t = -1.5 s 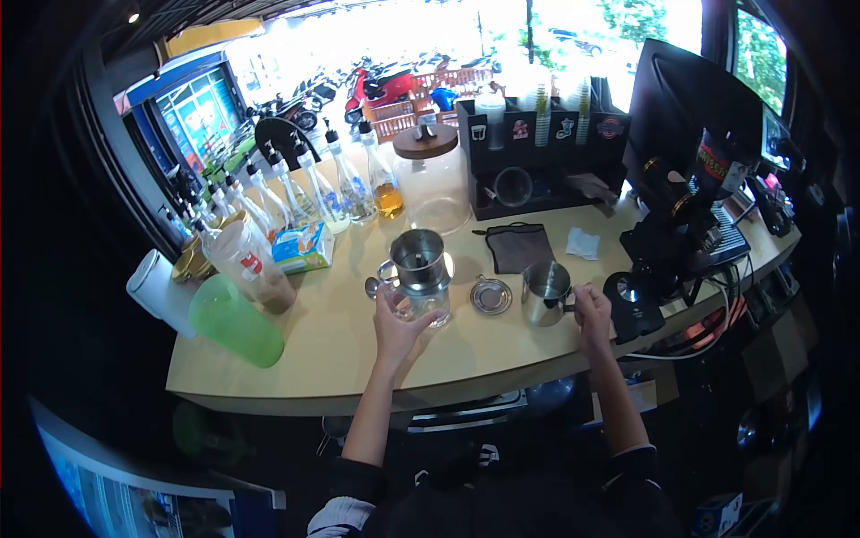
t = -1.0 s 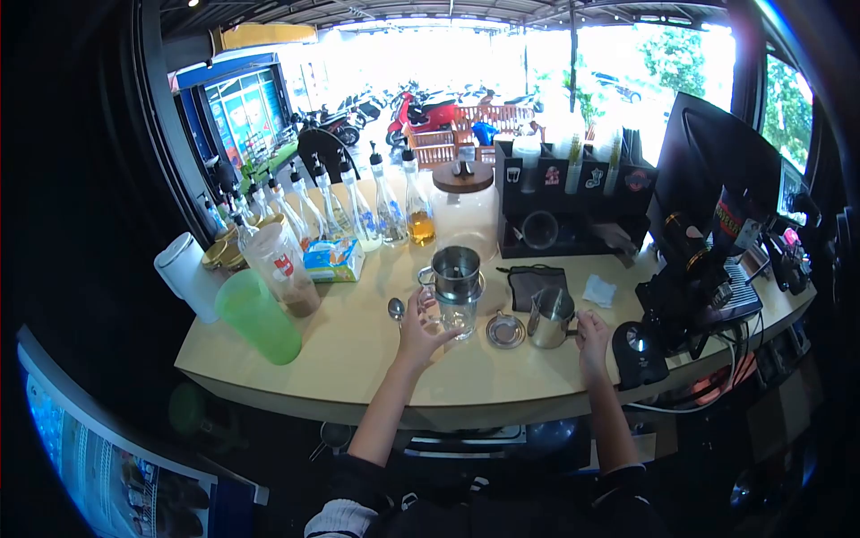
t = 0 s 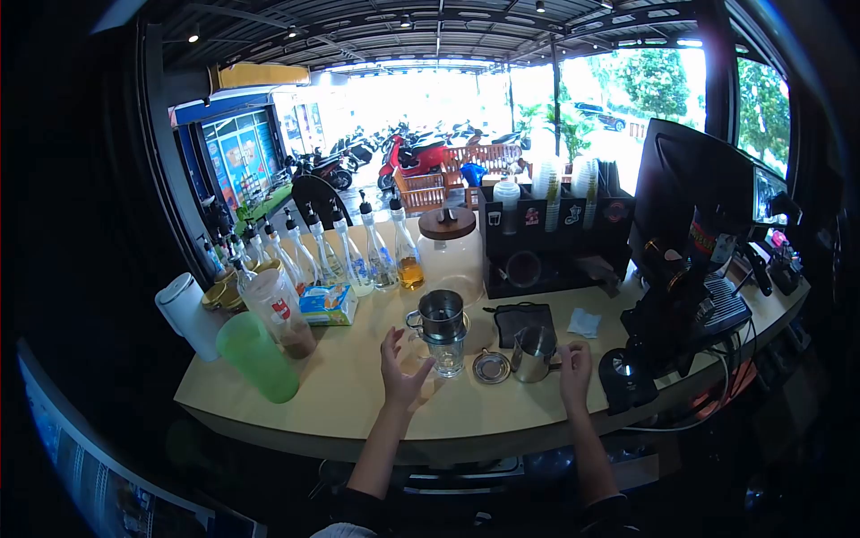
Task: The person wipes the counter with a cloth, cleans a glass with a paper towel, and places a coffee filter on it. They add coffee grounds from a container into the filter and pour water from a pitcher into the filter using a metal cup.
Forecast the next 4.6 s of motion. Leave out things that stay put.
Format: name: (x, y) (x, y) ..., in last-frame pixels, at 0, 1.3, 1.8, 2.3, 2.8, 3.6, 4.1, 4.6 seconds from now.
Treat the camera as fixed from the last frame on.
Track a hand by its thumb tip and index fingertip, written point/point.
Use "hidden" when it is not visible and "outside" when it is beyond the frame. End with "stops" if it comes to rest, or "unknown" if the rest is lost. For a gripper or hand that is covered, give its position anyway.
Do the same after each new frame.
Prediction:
clear plastic coffee container with red label: (279, 313) (276, 300) (316, 343) (318, 359) stops
round translucent container lid: (265, 285) (257, 285) (297, 316) (279, 326) (273, 334) (286, 326) (288, 326) (278, 310)
left hand: (436, 357)/(396, 324) (304, 373)/(288, 354) (335, 384)/(292, 347) (347, 381)/(334, 343) (342, 382)/(333, 343) (340, 384)/(332, 343) (341, 385)/(335, 345) (337, 384)/(330, 339)
right hand: (563, 344)/(565, 346) (272, 319)/(291, 285) (320, 368)/(344, 321) (284, 354)/(299, 304) (302, 362)/(276, 330) (293, 354)/(298, 304) (301, 353)/(290, 315) (304, 335)/(262, 307)

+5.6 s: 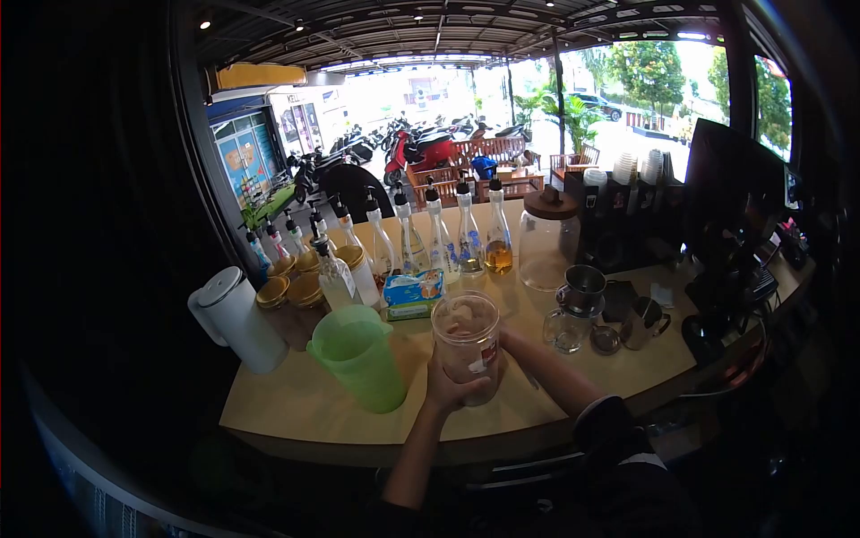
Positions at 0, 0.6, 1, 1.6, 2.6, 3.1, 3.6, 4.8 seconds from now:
clear plastic coffee container with red label: (469, 347) (468, 345) (462, 336) (470, 353) (471, 352) (468, 361) (468, 365) (469, 340)
left hand: (487, 377)/(455, 326) (487, 378)/(455, 326) (487, 370)/(447, 327) (489, 365)/(448, 329) (489, 368)/(447, 329) (493, 369)/(442, 330) (498, 379)/(442, 338) (484, 367)/(439, 329)
right hand: (460, 303)/(450, 300) (465, 334)/(460, 308) (477, 250)/(478, 243) (473, 355)/(473, 352) (480, 360)/(475, 355) (479, 369)/(478, 364) (483, 379)/(482, 377) (517, 331)/(511, 332)

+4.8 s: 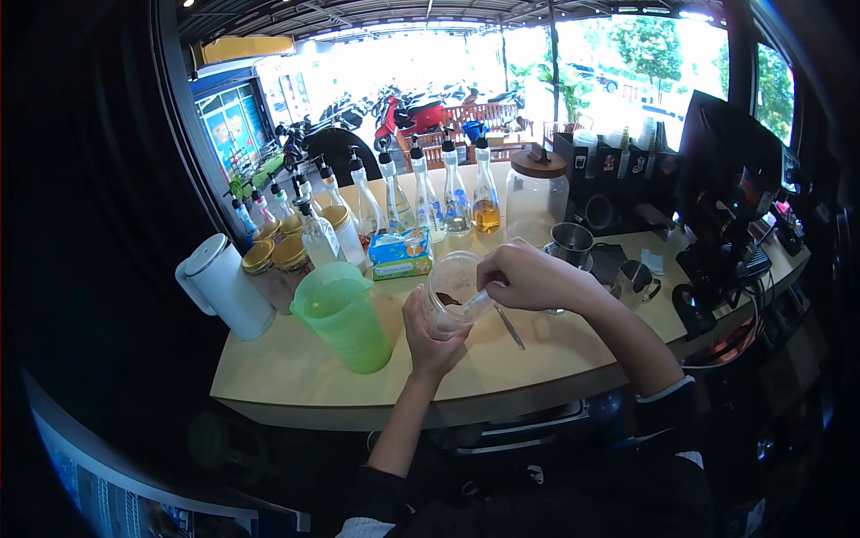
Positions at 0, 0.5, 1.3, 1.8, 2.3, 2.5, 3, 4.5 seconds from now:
white plastic spoon: (473, 303) (469, 292) (484, 244) (546, 217) (602, 219) (606, 221) (600, 228) (603, 233)
left hand: (469, 324)/(421, 285) (468, 324)/(417, 285) (475, 328)/(430, 291) (496, 320)/(451, 281) (491, 321)/(445, 287) stops
right hand: (499, 284)/(493, 285) (497, 271)/(494, 271) (527, 229)/(519, 229) (587, 212)/(580, 213) (629, 217)/(625, 214) (630, 222)/(627, 218) (623, 230)/(620, 225) (632, 242)/(629, 235)

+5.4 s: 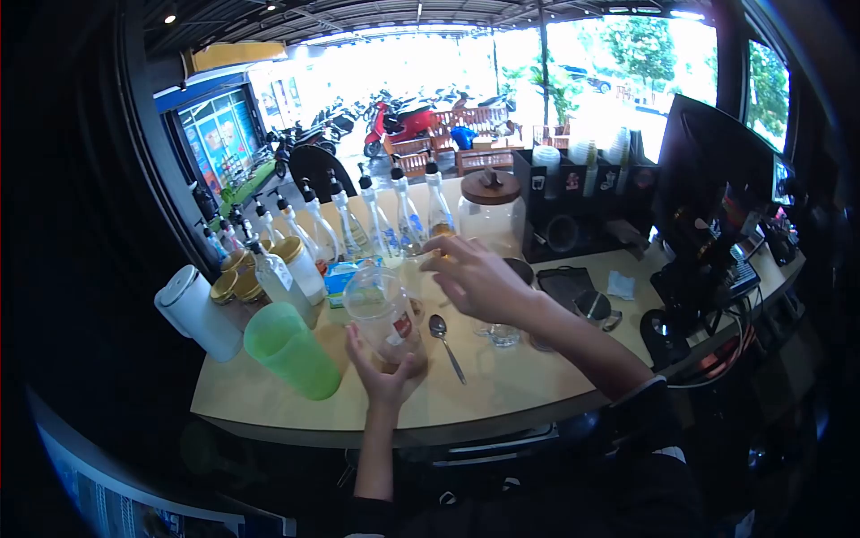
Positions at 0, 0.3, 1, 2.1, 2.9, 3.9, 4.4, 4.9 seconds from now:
stainless steel pitcher: (591, 311) (591, 311) (589, 316) (565, 249) (555, 240) stops
left hand: (409, 349)/(354, 324) (441, 359)/(412, 343) (511, 318)/(488, 282) stops
right hand: (443, 280)/(430, 267) (571, 271)/(570, 258) (612, 304)/(609, 318) (577, 220)/(588, 231) (550, 215)/(568, 217) (546, 212)/(564, 214) (552, 213)/(570, 214) (542, 214)/(562, 215)

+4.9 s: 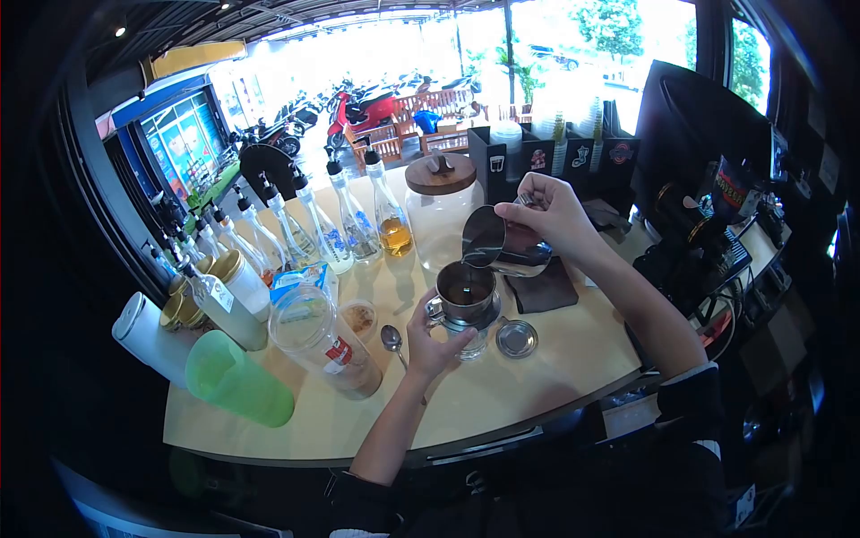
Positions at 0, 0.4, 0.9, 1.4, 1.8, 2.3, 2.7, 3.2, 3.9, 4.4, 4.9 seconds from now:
stainless steel pitcher: (507, 241) (497, 238) (506, 235) (551, 263) (576, 316) (565, 321) stops
metal spoon: (400, 355) (400, 355) (400, 355) (400, 355) (402, 356) (413, 352) (401, 333) (454, 273) (498, 265) (497, 259) (487, 261)
left hand: (475, 327)/(443, 283) (475, 327)/(442, 283) (475, 327)/(442, 283) (430, 342)/(410, 312) (412, 362)/(397, 350) (410, 359)/(403, 357) (402, 347)/(397, 348) (444, 275)/(456, 271) (485, 322)/(441, 275) (482, 319)/(449, 279) (480, 318)/(448, 279)
right hand: (498, 205)/(523, 204) (488, 204)/(518, 204) (498, 202)/(529, 202) (556, 222)/(576, 229) (587, 285)/(601, 294) (586, 290)/(593, 301) (596, 280)/(599, 279) (492, 332)/(484, 306) (515, 264)/(506, 254) (503, 267)/(496, 257) (496, 273)/(492, 262)

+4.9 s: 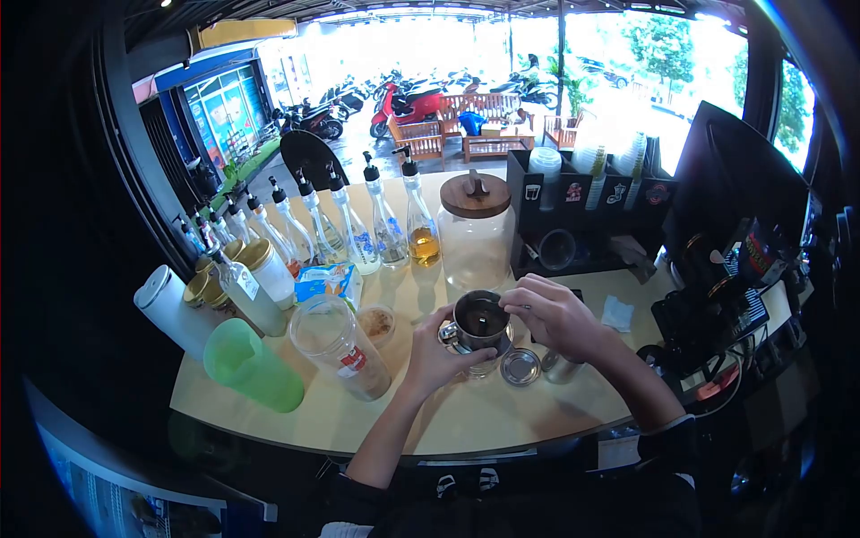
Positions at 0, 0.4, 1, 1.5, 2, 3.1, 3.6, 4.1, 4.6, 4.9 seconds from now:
metal spoon: (504, 304) (493, 320) (507, 315) (509, 311) (510, 298) (515, 302) (521, 318) (520, 328) (528, 328) (535, 331)
left hand: (491, 349)/(467, 305) (494, 350)/(470, 307) (492, 351)/(470, 306) (490, 351)/(469, 307) (491, 351)/(469, 304) (483, 341)/(470, 284) (478, 340)/(470, 278) unknown
right hand: (511, 315)/(509, 305) (501, 334)/(502, 324) (504, 325)/(505, 313) (507, 317)/(503, 309) (510, 315)/(504, 305) (522, 335)/(515, 313) (523, 345)/(509, 327) (520, 341)/(513, 327) (529, 336)/(520, 328) (532, 333)/(523, 327)

